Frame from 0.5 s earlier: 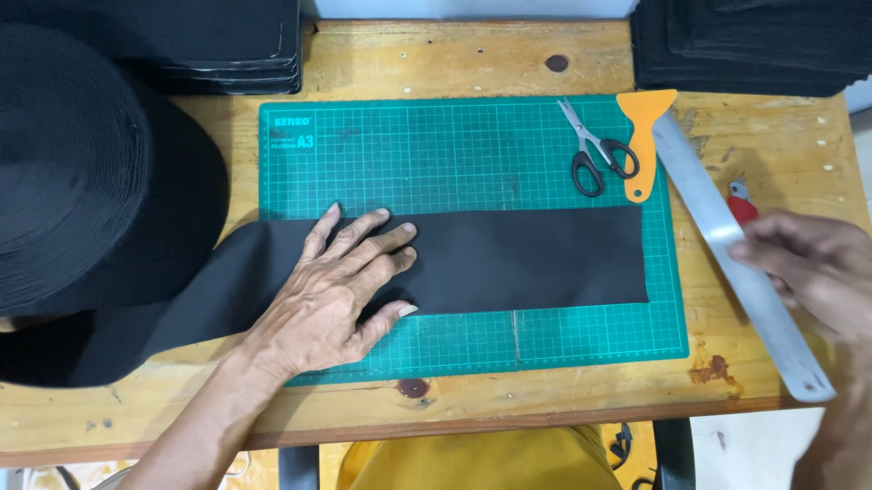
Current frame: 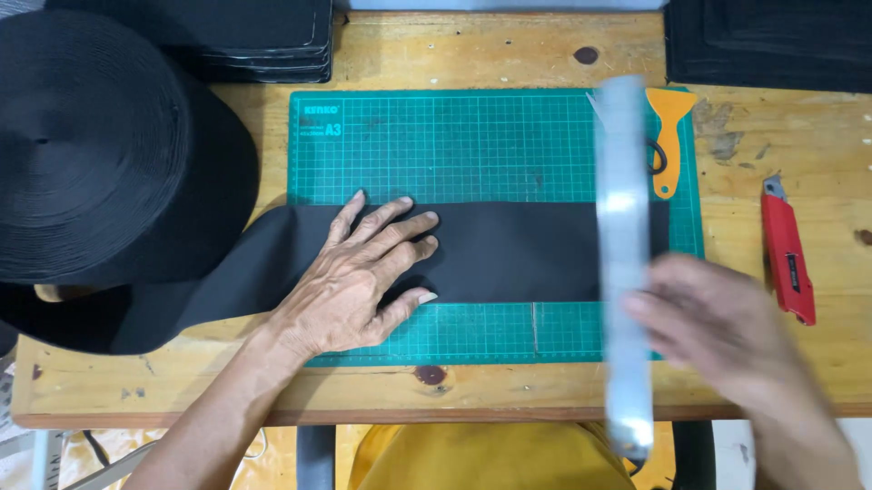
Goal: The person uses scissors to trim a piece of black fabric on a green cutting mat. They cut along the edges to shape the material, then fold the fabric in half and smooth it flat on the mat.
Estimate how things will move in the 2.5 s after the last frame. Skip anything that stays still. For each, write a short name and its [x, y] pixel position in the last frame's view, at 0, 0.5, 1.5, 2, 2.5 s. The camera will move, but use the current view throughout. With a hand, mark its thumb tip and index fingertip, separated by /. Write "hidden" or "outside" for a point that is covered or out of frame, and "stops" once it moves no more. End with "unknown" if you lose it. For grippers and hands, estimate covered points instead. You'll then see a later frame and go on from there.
steel ruler: [625, 265] [451, 248] [452, 247] [459, 246] [461, 248]
left hand: [426, 296]/[434, 250] [419, 287]/[431, 251] [437, 296]/[455, 243] [444, 294]/[458, 244] [449, 295]/[464, 242]
right hand: [631, 301]/[636, 303] [467, 259]/[477, 245] [621, 285]/[627, 242] [674, 288]/[647, 239] [670, 298]/[652, 244]

